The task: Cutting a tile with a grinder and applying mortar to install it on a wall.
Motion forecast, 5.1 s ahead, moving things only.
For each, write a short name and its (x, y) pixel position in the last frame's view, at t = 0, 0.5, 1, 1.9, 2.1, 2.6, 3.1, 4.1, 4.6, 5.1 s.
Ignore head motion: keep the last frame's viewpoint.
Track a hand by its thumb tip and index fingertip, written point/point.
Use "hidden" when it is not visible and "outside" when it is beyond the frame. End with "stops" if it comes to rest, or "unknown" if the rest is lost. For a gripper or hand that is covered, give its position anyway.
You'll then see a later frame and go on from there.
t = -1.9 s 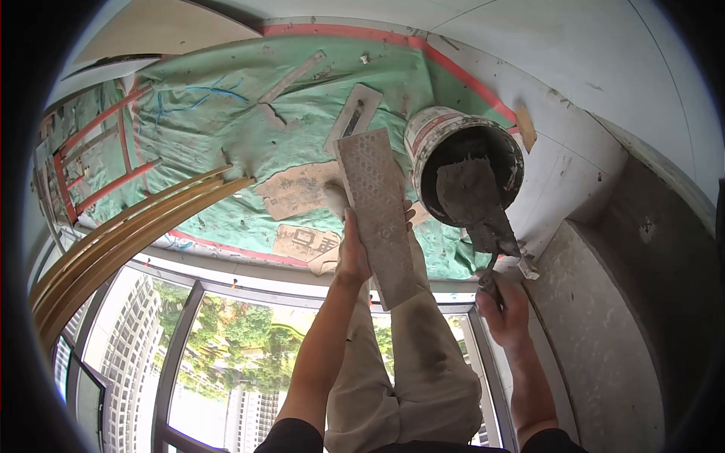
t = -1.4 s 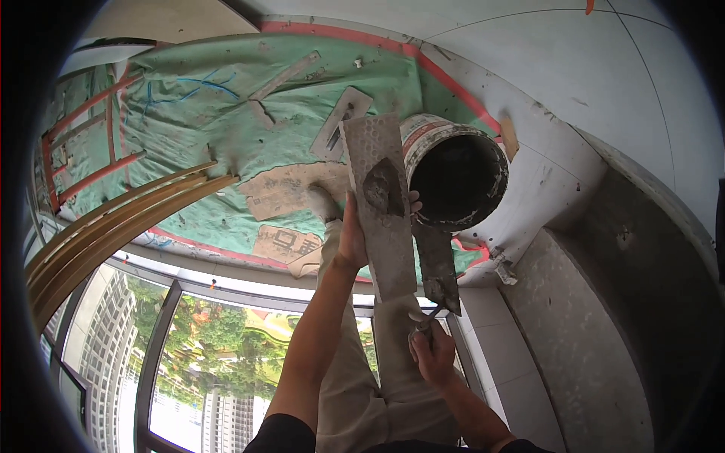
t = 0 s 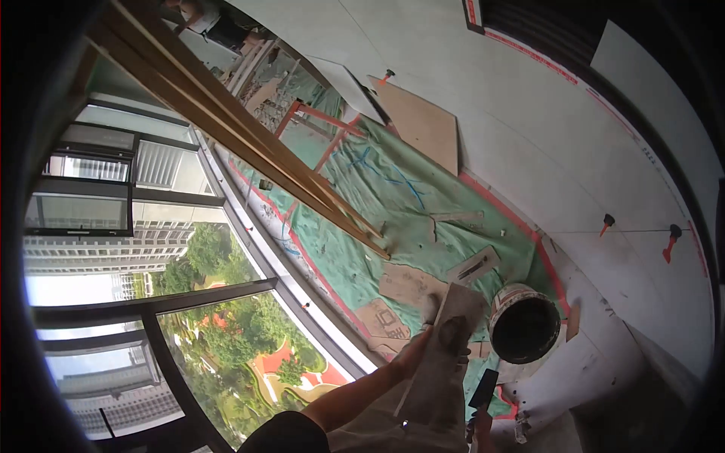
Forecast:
narrow rectangular tile: (442, 357) (377, 386) (320, 416) outside outside outside outside outside outside outside
wooden-handled mortar trowel: (481, 399) (482, 379) (482, 342) (449, 339) (412, 350) outside outside (208, 446) (196, 448) outside
left hand: (432, 328)/(459, 339) (347, 359)/(391, 359) (278, 401)/(293, 385) outside outside outside outside outside outside outside
right hand: (488, 401)/(478, 411) (520, 299)/(523, 319) (463, 290)/(479, 304) (457, 349)/(475, 341) (419, 356)/(439, 355) outside outside (202, 451)/(202, 437) outside/(204, 446) outside

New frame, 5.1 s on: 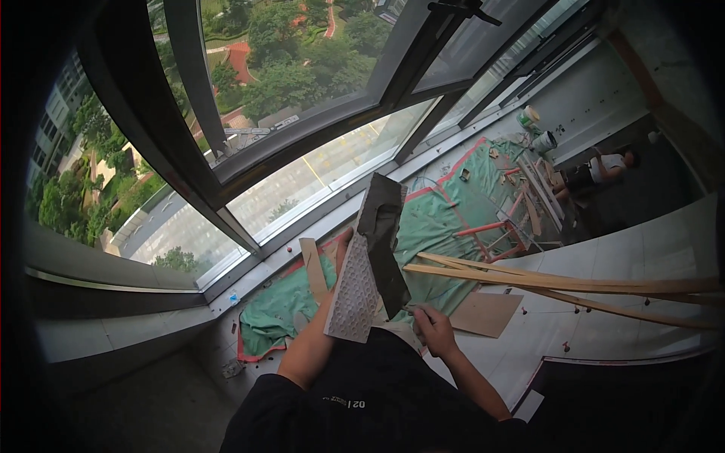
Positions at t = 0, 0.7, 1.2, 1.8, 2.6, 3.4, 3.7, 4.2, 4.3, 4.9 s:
narrow rectangular tile: (366, 258) (364, 266) (359, 262) (376, 271) (358, 245) (384, 261) (374, 258) (385, 227) (386, 231) (380, 237)
wooden-handled mortar trowel: (394, 289) (435, 231) (388, 295) (428, 245) (394, 307) (406, 244) (358, 319) (414, 312) (423, 289) (413, 292)
left hand: (356, 228)/(386, 221) (350, 237)/(378, 232) (343, 233)/(377, 218) (364, 237)/(394, 227) (342, 211)/(367, 200) (369, 229)/(389, 222) (361, 223)/(379, 220) (376, 196)/(396, 194) (378, 199)/(400, 196) (370, 207)/(396, 198)
right hand: (421, 309)/(415, 316) (443, 261)/(448, 259) (416, 314)/(412, 319) (465, 249)/(465, 264) (427, 302)/(437, 316) (435, 242)/(439, 257) (401, 318)/(409, 329) (453, 319)/(452, 329) (453, 303)/(452, 318) (443, 305)/(444, 302)

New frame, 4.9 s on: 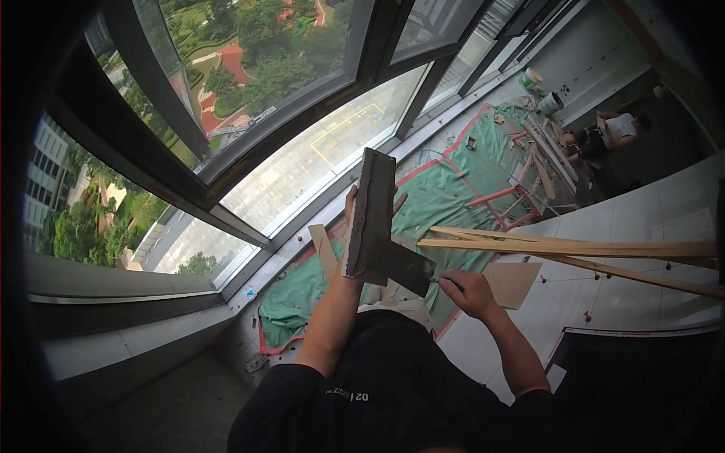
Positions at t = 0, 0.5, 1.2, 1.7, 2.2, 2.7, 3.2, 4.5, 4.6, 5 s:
narrow rectangular tile: (370, 215) (374, 217) (379, 231) (369, 231) (364, 239) (371, 222) (375, 227) (373, 243) (381, 252) (381, 289)
wooden-handled mortar trowel: (410, 270) (405, 247) (427, 215) (413, 250) (398, 306) (400, 254) (436, 175) (421, 319) (421, 344) (371, 366)
left hand: (356, 186)/(382, 173) (352, 189)/(383, 177) (364, 201)/(392, 188) (358, 202)/(387, 189) (345, 201)/(367, 190) (351, 194)/(383, 180) (359, 202)/(392, 189) (370, 211)/(387, 213) (380, 223)/(396, 230) (387, 269)/(395, 282)
right hand: (443, 280)/(445, 278) (433, 261)/(436, 257) (459, 215)/(467, 232) (442, 263)/(447, 261) (436, 300)/(440, 303) (432, 268)/(435, 262) (464, 183)/(459, 199) (422, 323)/(416, 335) (422, 348)/(413, 358) (374, 370)/(363, 373)

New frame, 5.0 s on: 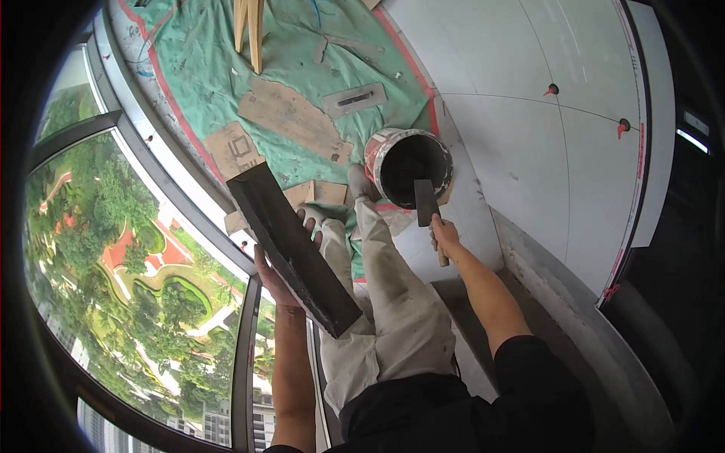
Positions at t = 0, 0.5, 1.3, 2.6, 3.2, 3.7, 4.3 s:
narrow rectangular tile: (293, 250) (349, 213) (329, 198) (365, 189) (334, 201) (337, 196) (342, 187)
wooden-handled mortar trowel: (427, 211) (421, 237) (399, 205) (422, 196) (420, 177) (409, 162) (402, 175)
left hand: (255, 239)/(285, 206) (323, 197)/(359, 186) (308, 191)/(333, 183) (341, 178)/(374, 175) (310, 193)/(342, 186) (314, 190)/(344, 183) (320, 179)/(346, 174)
right hand: (434, 211)/(432, 226) (434, 242)/(437, 255) (412, 201)/(411, 217) (410, 234)/(407, 239) (426, 194)/(432, 197) (411, 179)/(417, 184) (396, 176)/(397, 187)

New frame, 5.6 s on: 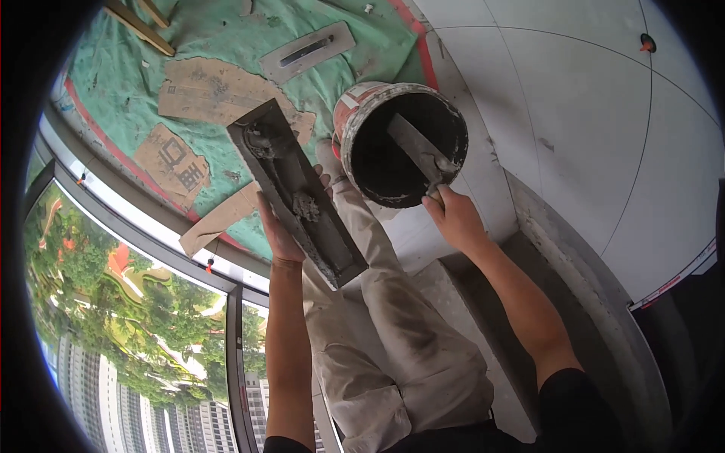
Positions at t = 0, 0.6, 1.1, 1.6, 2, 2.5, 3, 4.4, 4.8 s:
narrow rectangular tile: (298, 194) (282, 202) (283, 175) (300, 165) (298, 171) (301, 171) (309, 174) (306, 195) (302, 195)
wooden-handled mortar trowel: (421, 156) (383, 156) (414, 175) (412, 248) (432, 243) (415, 236) (412, 259) (397, 166) (492, 186)
left hand: (257, 191)/(302, 162) (243, 201)/(280, 173) (240, 170)/(284, 136) (247, 165)/(293, 125) (246, 170)/(297, 132) (248, 169)/(293, 126) (254, 170)/(293, 134) (265, 184)/(310, 162) (265, 187)/(307, 163)
right hand: (425, 200)/(437, 203) (375, 165)/(380, 177) (435, 225)/(428, 234) (408, 316)/(413, 306) (443, 313)/(439, 308) (410, 296)/(415, 272) (429, 288)/(424, 272) (420, 184)/(412, 195) (410, 285)/(408, 265)

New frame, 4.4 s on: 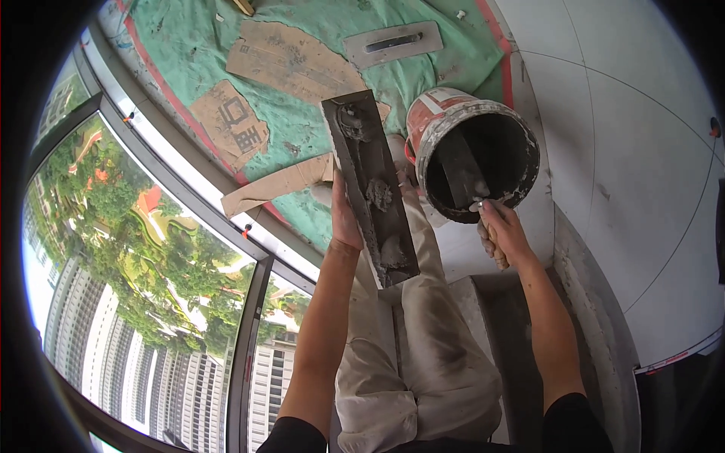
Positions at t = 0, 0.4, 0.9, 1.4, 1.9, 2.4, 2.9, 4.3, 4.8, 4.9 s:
narrow rectangular tile: (373, 189) (369, 188) (361, 196) (345, 206) (353, 191) (361, 177) (350, 200) hidden outside outside
wooden-handled mortar trowel: (467, 181) (564, 229) (496, 203) (456, 172) (480, 198) (449, 252) (490, 236) hidden hidden hidden
left hand: (334, 168)/(383, 157) (334, 172)/(381, 157) (324, 182)/(371, 166) (310, 192)/(355, 177) (312, 175)/(359, 155) (311, 164)/(362, 142) (305, 185)/(356, 164) unknown
right hand: (486, 204)/(474, 213) (467, 304)/(468, 283) (482, 260)/(485, 261) (449, 183)/(459, 191) (499, 253)/(491, 254) (432, 309)/(440, 292) (488, 270)/(493, 263) (186, 313)/(192, 285) (252, 379)/(247, 358) (270, 386)/(263, 367)

